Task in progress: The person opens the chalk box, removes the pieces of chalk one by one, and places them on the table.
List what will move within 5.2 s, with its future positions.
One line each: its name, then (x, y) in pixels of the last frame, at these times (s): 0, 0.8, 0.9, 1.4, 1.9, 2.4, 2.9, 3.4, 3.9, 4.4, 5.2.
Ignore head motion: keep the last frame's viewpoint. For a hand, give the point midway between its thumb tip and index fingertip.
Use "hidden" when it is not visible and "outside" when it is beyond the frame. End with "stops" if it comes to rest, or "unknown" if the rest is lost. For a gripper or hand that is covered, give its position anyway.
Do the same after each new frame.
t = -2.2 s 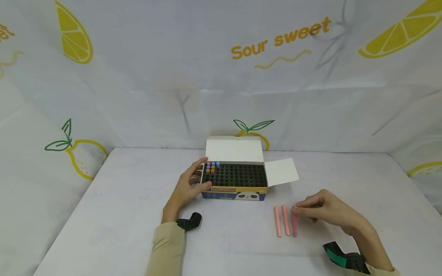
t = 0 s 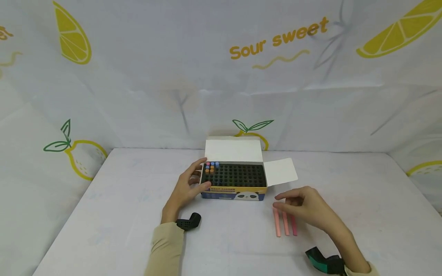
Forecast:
blue chalk stick: (217, 164) (217, 164) (217, 164) (217, 164) (217, 164) (217, 164) (217, 160) (216, 160) (220, 157) (227, 167) (252, 189)
right hand: (280, 205) (251, 185) (246, 179) (228, 164) (220, 166) (221, 167) (221, 158) (218, 158) (223, 151) (230, 162) (256, 184)

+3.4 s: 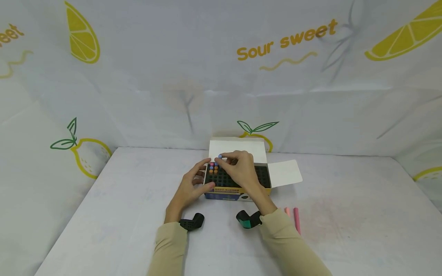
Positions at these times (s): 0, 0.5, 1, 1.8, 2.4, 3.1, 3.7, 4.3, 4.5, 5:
blue chalk stick: (220, 161) (224, 158) (232, 168) (257, 190) (284, 207) (309, 221) stops
right hand: (222, 158) (227, 151) (235, 163) (261, 185) (288, 201) (315, 213) (312, 211) (308, 212) stops

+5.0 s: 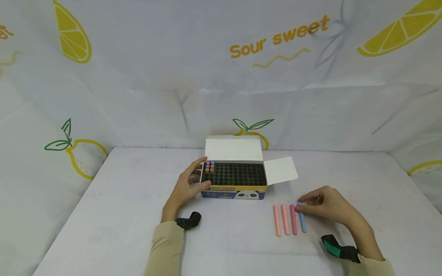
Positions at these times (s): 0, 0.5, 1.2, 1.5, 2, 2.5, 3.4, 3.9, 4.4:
right hand: (303, 209) (297, 197) (272, 185) (260, 176) (234, 167) (215, 168) (215, 173) (213, 164) (212, 164)

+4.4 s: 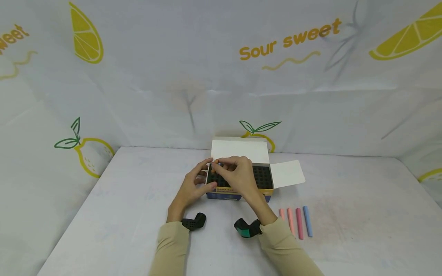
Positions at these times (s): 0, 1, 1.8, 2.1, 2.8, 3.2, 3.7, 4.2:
brown chalk stick: (215, 166) (230, 188) (258, 203) (278, 208) (318, 223) (319, 225) (318, 220) (316, 221)
right hand: (218, 165) (233, 182) (259, 199) (281, 204) (325, 217) (324, 215) (321, 210) (320, 211)

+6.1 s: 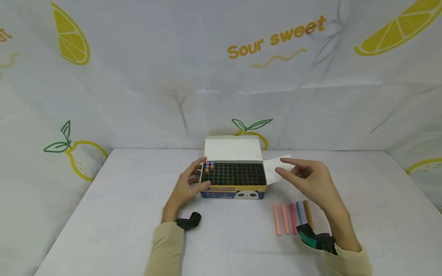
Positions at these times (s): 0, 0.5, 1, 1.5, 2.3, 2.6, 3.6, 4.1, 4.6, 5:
brown chalk stick: (212, 166) (212, 166) (212, 166) (212, 166) (212, 164) (211, 162) (219, 166) (230, 175) (244, 191) (264, 204)
right hand: (285, 169) (260, 165) (230, 164) (214, 167) (214, 165) (213, 163) (223, 161) (234, 172) (248, 188) (267, 201)

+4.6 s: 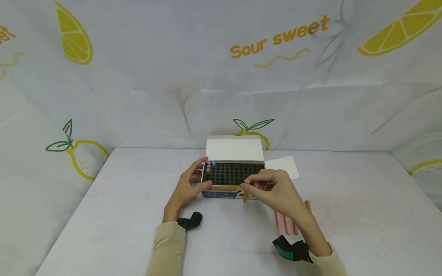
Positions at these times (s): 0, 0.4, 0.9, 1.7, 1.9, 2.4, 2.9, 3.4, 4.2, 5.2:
brown chalk stick: (246, 192) (266, 204) (304, 210) (320, 217) stops
right hand: (249, 188) (269, 202) (310, 206) (325, 208) (323, 204) (320, 205) (318, 207) (320, 199) (325, 171) (284, 157)

